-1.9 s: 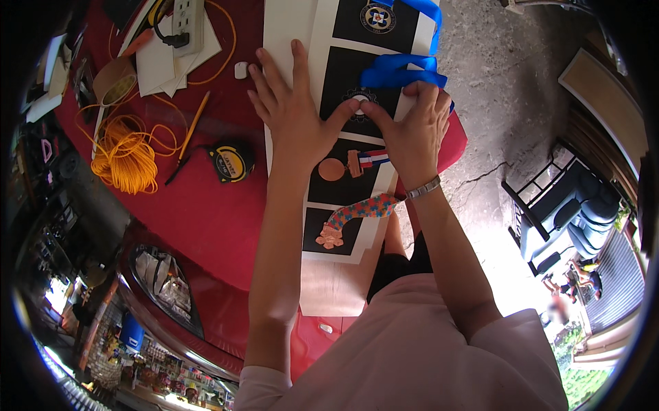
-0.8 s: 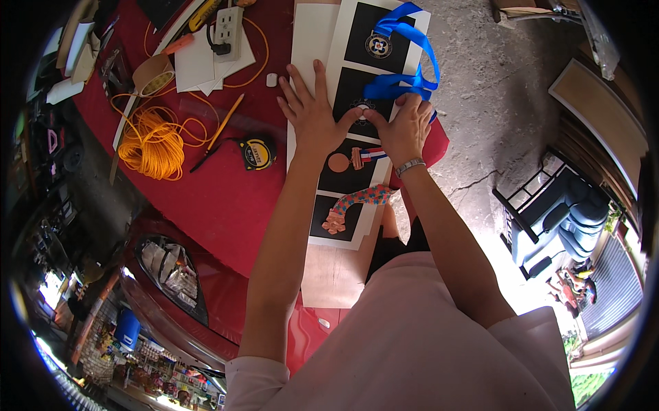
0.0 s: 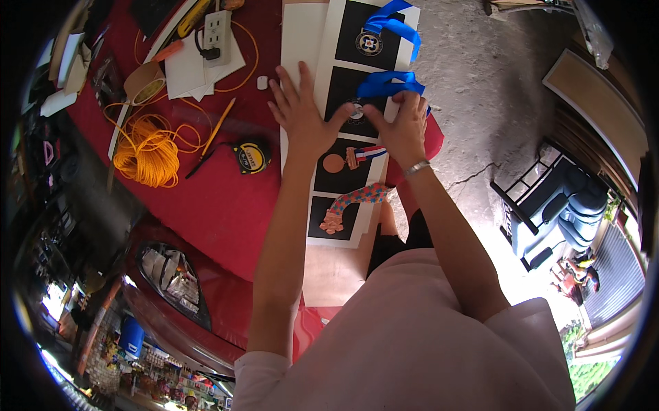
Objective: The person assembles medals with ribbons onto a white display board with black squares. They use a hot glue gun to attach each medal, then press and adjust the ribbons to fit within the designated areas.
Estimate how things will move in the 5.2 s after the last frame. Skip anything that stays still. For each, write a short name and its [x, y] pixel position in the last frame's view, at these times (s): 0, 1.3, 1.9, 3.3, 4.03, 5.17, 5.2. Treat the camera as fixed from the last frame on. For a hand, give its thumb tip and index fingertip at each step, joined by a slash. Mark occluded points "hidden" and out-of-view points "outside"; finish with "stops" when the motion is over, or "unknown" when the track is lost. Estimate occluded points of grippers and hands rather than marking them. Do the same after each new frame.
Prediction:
left hand: [351, 104]/[301, 62] [341, 141]/[345, 114] [319, 115]/[305, 85] [364, 110]/[295, 57] [364, 109]/[298, 60] [330, 128]/[316, 99] [330, 129]/[317, 99]
right hand: [369, 107]/[398, 96] [373, 139]/[363, 116] [394, 129]/[404, 103] [362, 108]/[374, 99] [365, 113]/[376, 106] [382, 151]/[391, 153] [383, 152]/[392, 154]

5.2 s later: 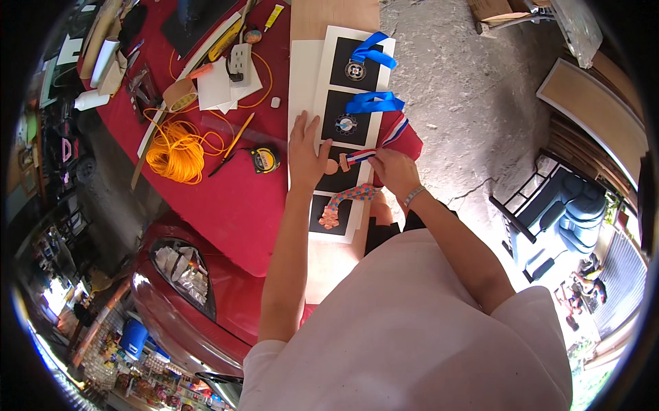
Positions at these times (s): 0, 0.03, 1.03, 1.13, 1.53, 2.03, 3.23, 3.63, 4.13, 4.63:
left hand: [328, 139]/[316, 115] [328, 140]/[317, 116] [293, 194]/[288, 186] [278, 203]/[273, 199] [264, 206]/[259, 202] [268, 207]/[261, 204] [267, 207]/[260, 204] [332, 138]/[329, 116] [340, 138]/[337, 119] [341, 137]/[337, 120]
right hand: [370, 158]/[379, 160] [371, 159]/[380, 161] [295, 130]/[291, 97] [296, 131]/[290, 98] [302, 135]/[292, 101] [308, 139]/[297, 102] [353, 99]/[352, 80] [359, 138]/[365, 119] [355, 136]/[359, 121] [356, 136]/[359, 122]

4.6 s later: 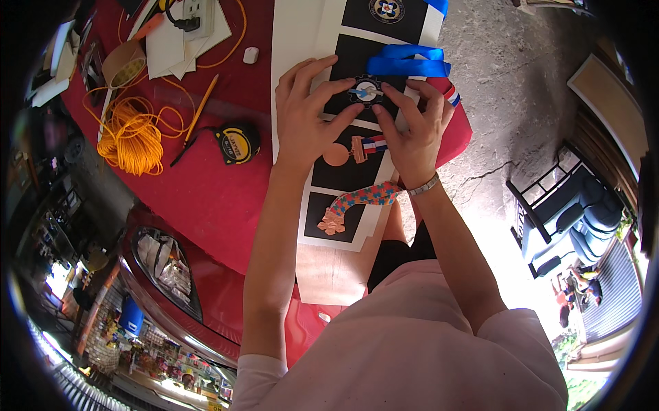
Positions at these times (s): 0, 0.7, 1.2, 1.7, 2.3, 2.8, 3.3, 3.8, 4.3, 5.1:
left hand: [355, 108]/[351, 83] [335, 100]/[335, 77] [319, 129]/[320, 111] [334, 146]/[335, 131] [349, 122]/[349, 105] [360, 131]/[362, 111] [361, 172]/[359, 154] [351, 170]/[349, 152] [378, 137]/[376, 111] [401, 178]/[395, 155]
right hand: [379, 109]/[385, 88] [388, 128]/[394, 98] [390, 109]/[394, 93] [399, 117]/[401, 112] [391, 98]/[392, 93] [472, 109]/[463, 109] [485, 128]/[482, 132] [448, 182]/[451, 180] [452, 162]/[448, 157] [454, 165]/[451, 162]

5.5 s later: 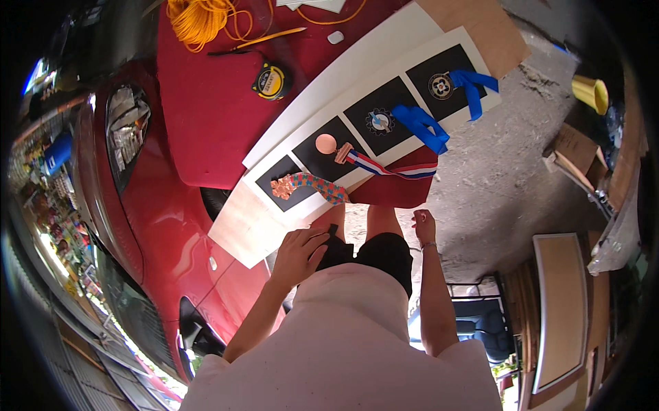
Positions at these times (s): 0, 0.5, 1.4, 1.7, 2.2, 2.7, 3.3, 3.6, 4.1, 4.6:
round bronze medal with red, white and blue ribbon: [325, 144] [325, 144] [325, 144] [334, 139] [338, 144] [345, 228] [304, 219] [335, 222] [411, 274] [455, 267]
left hand: [324, 246]/[327, 234] [316, 264]/[317, 262] [312, 221]/[307, 212] [335, 141]/[328, 131] [341, 140]/[334, 134] [361, 231]/[352, 218] [328, 205]/[332, 198] [337, 243]/[333, 200] [387, 301]/[388, 250] [428, 295]/[416, 199]
right hand: [415, 210]/[414, 212] [440, 187]/[442, 192] [409, 170]/[414, 161] [350, 150]/[354, 131] [355, 147]/[357, 132] [367, 196]/[369, 191] [350, 211]/[335, 213] outside outside outside

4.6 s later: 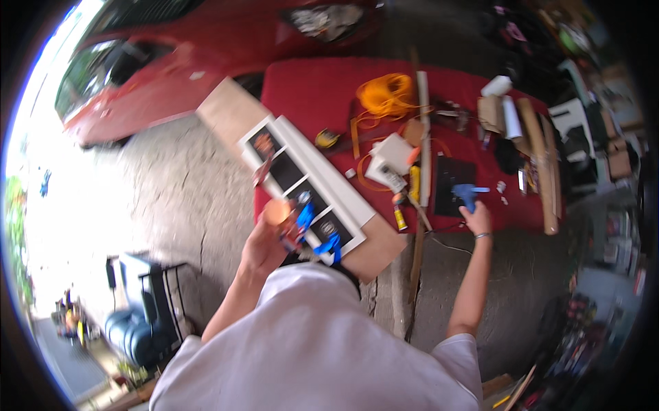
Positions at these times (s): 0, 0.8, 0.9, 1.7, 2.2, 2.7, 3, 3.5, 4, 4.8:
round bronze medal with red, white and blue ribbon: [277, 213] [348, 238] [350, 240] [355, 239] [355, 244] [350, 240] [348, 241] [348, 238] [350, 245] [349, 235]
blue hot glue gun: [465, 193] [426, 273] [426, 274] [420, 279] [423, 275] [421, 276] [423, 273] [419, 280] [420, 280] [407, 284]
left hand: [257, 213]/[287, 204] [331, 239]/[344, 236] [334, 242]/[348, 236] [335, 244]/[346, 237] [336, 249]/[349, 242] [331, 247]/[346, 239] [328, 245]/[343, 240] [328, 244]/[343, 239] [330, 248]/[346, 242] [329, 239]/[344, 233]
right hand: [463, 208]/[471, 207] [420, 292]/[423, 282] [419, 293]/[427, 286] [423, 294]/[429, 288] [424, 293]/[430, 289] [422, 293]/[429, 290] [422, 291]/[429, 288] [421, 295]/[428, 292] [421, 295]/[427, 290] [414, 303]/[419, 292]

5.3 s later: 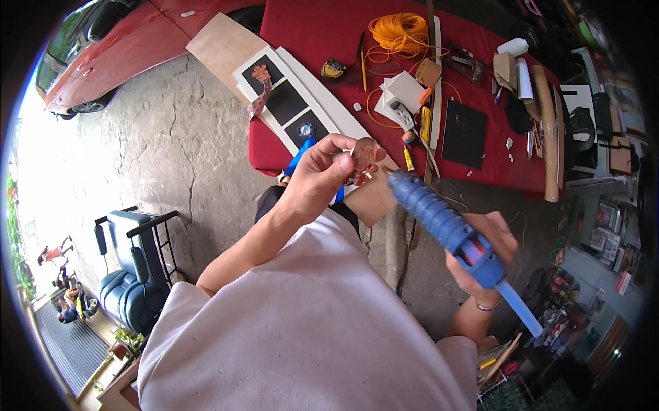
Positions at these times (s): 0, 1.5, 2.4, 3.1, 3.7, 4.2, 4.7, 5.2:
round bronze medal with red, white and blue ribbon: [364, 153] [221, 125] [220, 135] [246, 121] [266, 112] [272, 109] [280, 107] [282, 105]
blue hot glue gun: [449, 228] [468, 147] [468, 147] [468, 147] hidden hidden hidden hidden
left hand: [343, 156]/[360, 146] [212, 130]/[215, 106] [221, 122]/[222, 124] [249, 112]/[255, 108] [258, 117]/[273, 105] [263, 112]/[277, 101] [270, 111]/[286, 101] [274, 109]/[286, 99]
right hand: [450, 249]/[465, 224] [265, 182]/[287, 160] [223, 137]/[226, 128] [253, 121]/[256, 122] [267, 118]/[268, 120] [275, 122]/[283, 109] [283, 116]/[287, 112] [286, 113]/[289, 110]

